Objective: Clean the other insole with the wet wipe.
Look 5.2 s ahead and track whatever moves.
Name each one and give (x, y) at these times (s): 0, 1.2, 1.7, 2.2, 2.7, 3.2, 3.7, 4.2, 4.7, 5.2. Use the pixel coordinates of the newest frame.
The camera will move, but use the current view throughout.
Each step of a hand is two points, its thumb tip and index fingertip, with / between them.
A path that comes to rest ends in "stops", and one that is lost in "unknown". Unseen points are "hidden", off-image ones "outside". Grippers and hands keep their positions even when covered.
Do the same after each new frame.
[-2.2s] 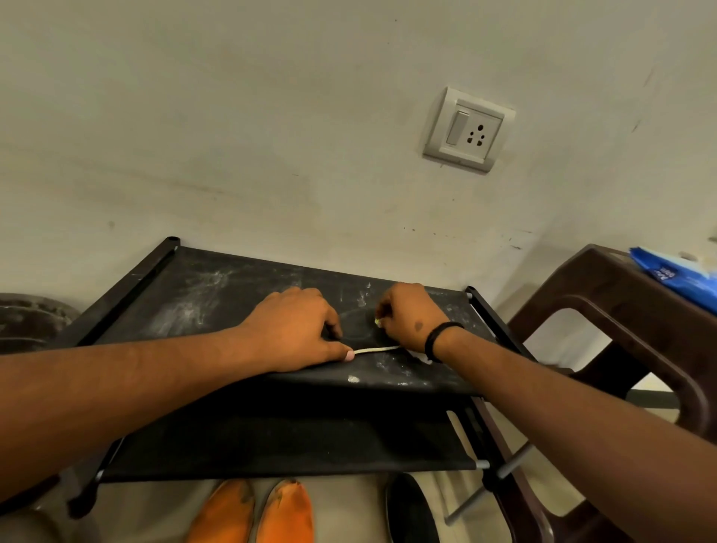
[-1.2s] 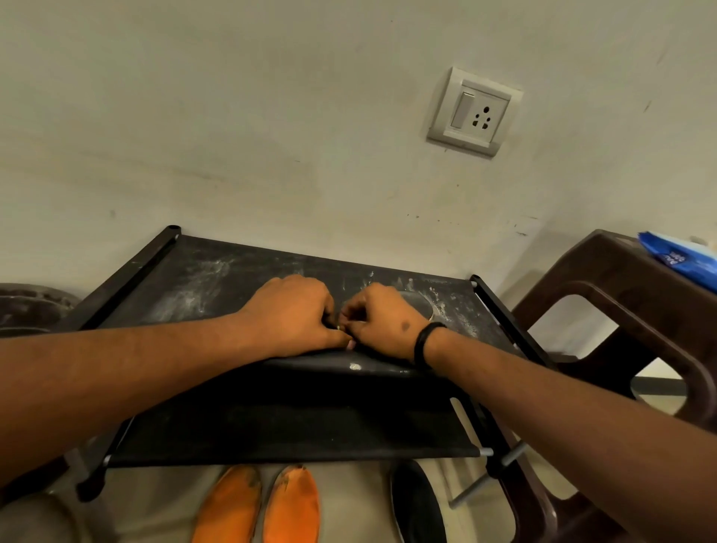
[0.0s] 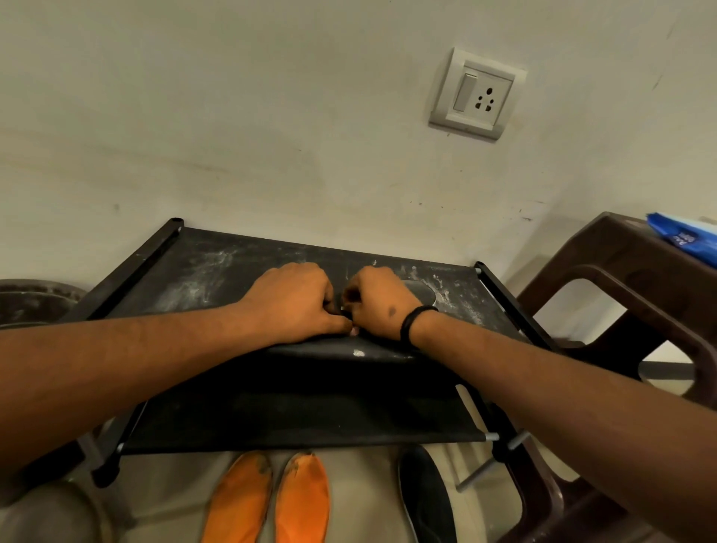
white wet wipe: hidden hidden (413, 319) (424, 318) (389, 304) (370, 317) (442, 338) (448, 335) (453, 335) (444, 342)
right hand: (354, 304)/(355, 310) (350, 295)/(348, 300) (374, 287)/(371, 291) (385, 291)/(382, 295) (394, 295)/(388, 301) (377, 310)/(373, 315) (398, 303)/(396, 309) (412, 302)/(409, 312) (419, 301)/(416, 311) (404, 305)/(405, 318)

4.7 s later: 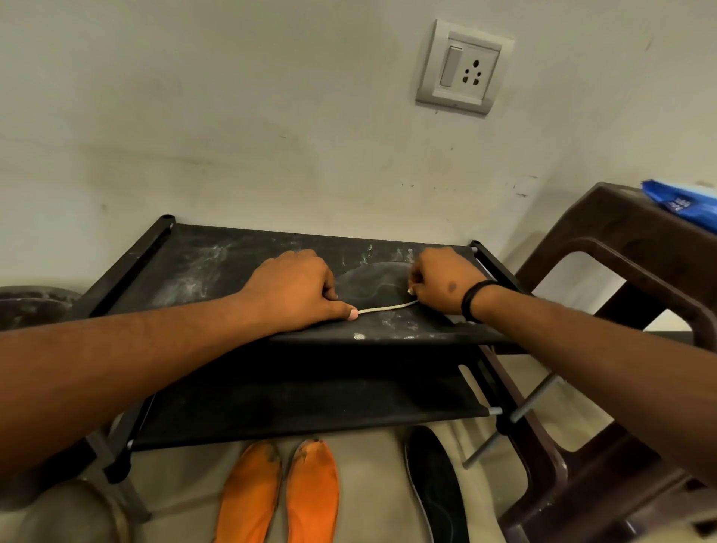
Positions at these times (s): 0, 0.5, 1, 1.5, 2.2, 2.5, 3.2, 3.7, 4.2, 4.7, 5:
white wet wipe: (450, 316) (442, 323) (384, 320) (415, 322) (412, 322) (455, 324) (430, 314) (444, 321) (446, 324) (453, 311) (437, 306)
left hand: (359, 309)/(327, 310) (359, 310)/(326, 309) (358, 312)/(327, 310) (359, 310)/(331, 306) (356, 313)/(332, 307) (356, 313)/(333, 308) (358, 311)/(337, 310) (353, 308)/(365, 303) stops
right hand: (415, 284)/(413, 294) (400, 289)/(402, 302) (371, 298)/(369, 309) (381, 289)/(380, 298) (394, 303)/(393, 313) (404, 292)/(402, 300) (392, 279)/(391, 289) (399, 299)/(398, 305) (402, 301)/(401, 308) (411, 276)/(411, 287) (400, 272)/(402, 280)

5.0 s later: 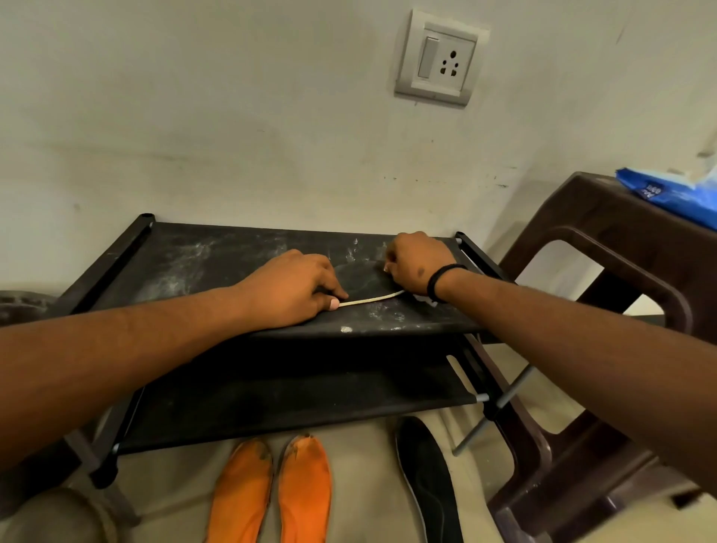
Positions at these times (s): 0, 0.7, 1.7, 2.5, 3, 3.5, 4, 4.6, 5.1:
white wet wipe: (422, 298) (440, 295) (410, 279) (444, 269) (392, 296) (353, 278) (380, 283) (415, 298) (440, 292)
left hand: (338, 300)/(350, 295) (336, 301)/(348, 296) (336, 300)/(348, 296) (335, 306)/(349, 293) (352, 304)/(350, 301) (347, 301)/(352, 297) stops
right hand: (385, 265)/(387, 273) (406, 263)/(410, 269) (411, 270)/(412, 279) (415, 245)/(408, 242) (405, 285)/(386, 291) (364, 266)/(349, 272) (383, 280)/(384, 284) (404, 288)/(398, 292) (406, 285)/(402, 285)

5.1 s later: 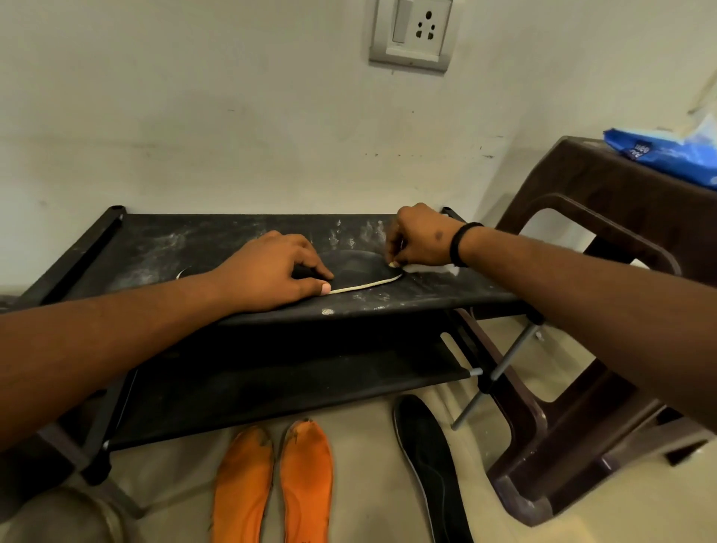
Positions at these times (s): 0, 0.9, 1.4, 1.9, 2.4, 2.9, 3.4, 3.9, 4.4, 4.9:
white wet wipe: (428, 269) (378, 266) (396, 279) (386, 280) (367, 282) (364, 261) (388, 254) (344, 271) (412, 270) (364, 285)
left hand: (330, 284)/(336, 280) (331, 286)/(314, 270) (332, 287)/(315, 273) (336, 284)/(313, 275) (335, 285)/(315, 274) (335, 281)/(315, 275) (334, 282)/(313, 275) (334, 282)/(311, 274) stops
right hand: (393, 264)/(389, 264) (384, 256)/(381, 263) (368, 270)/(366, 274) (350, 278)/(346, 281) (336, 279)/(333, 279) (335, 248)/(332, 247) (364, 246)/(364, 243) (314, 254)/(310, 255) (378, 263)/(375, 264) (339, 277)/(334, 280)

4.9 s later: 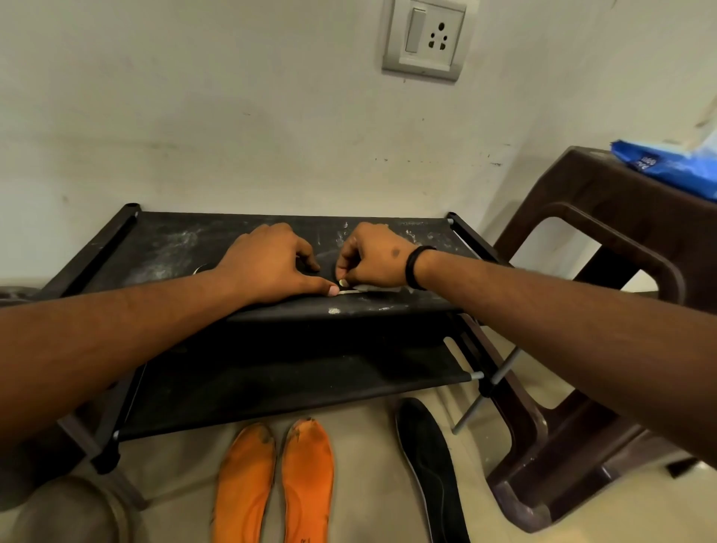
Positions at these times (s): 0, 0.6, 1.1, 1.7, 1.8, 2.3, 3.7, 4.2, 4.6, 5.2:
black insole with white edge: (310, 268) (308, 265) (524, 365) outside (395, 520) (378, 497) (361, 485) stops
black insole with white edge: (432, 476) (432, 476) (432, 476) (432, 476) (432, 476) (432, 476) (408, 451) (401, 321) (337, 220) (270, 286)
white wet wipe: (371, 288) (403, 256) (550, 381) outside outside (419, 533) (440, 460) (543, 252) (580, 85) (416, 261)
left hand: (341, 285)/(320, 270) (322, 254)/(317, 241) (453, 334)/(442, 339) (368, 517)/(358, 516) (358, 504)/(350, 501) (363, 485)/(355, 479) (402, 457)/(400, 461) (456, 316)/(446, 310) (381, 181)/(392, 177) (319, 270)/(311, 246)
right hand: (346, 279)/(341, 281) (382, 218)/(376, 219) (503, 340)/(494, 334) (405, 517)/(401, 513) (395, 509)/(393, 505) (410, 486)/(405, 482) (455, 428)/(439, 423) (488, 254)/(467, 257) (471, 109)/(444, 132) (385, 226)/(380, 230)

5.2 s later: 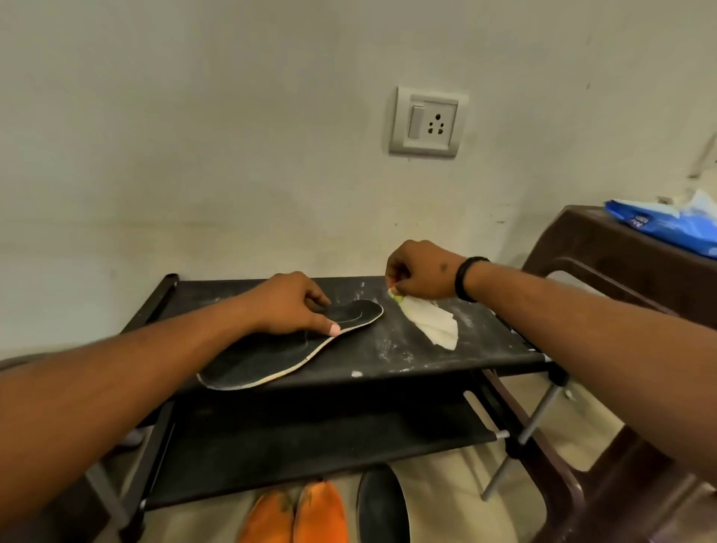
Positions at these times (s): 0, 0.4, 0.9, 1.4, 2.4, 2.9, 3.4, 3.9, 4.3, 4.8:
black insole with white edge: (291, 346) (313, 339) (310, 337) (306, 336) stops
white wet wipe: (429, 319) (401, 332) (358, 320) (344, 321) (339, 333) (338, 331) (385, 338) (384, 344) (393, 351) (389, 347)
left hand: (338, 332)/(330, 307) (339, 350)/(328, 326) (337, 348)/(327, 326) (330, 348)/(323, 317) (334, 352)/(314, 324) (331, 349)/(313, 326) (332, 349)/(312, 326) (332, 351)/(310, 331) (332, 351)/(312, 325) (332, 351)/(312, 324)
right hand: (397, 287)/(394, 291) (364, 303)/(364, 309) (361, 318)/(359, 320) (348, 315)/(346, 321) (344, 330)/(341, 334) (348, 324)/(346, 330) (338, 323)/(336, 330) (337, 325)/(336, 331) (342, 328)/(342, 333) (350, 330)/(349, 335)

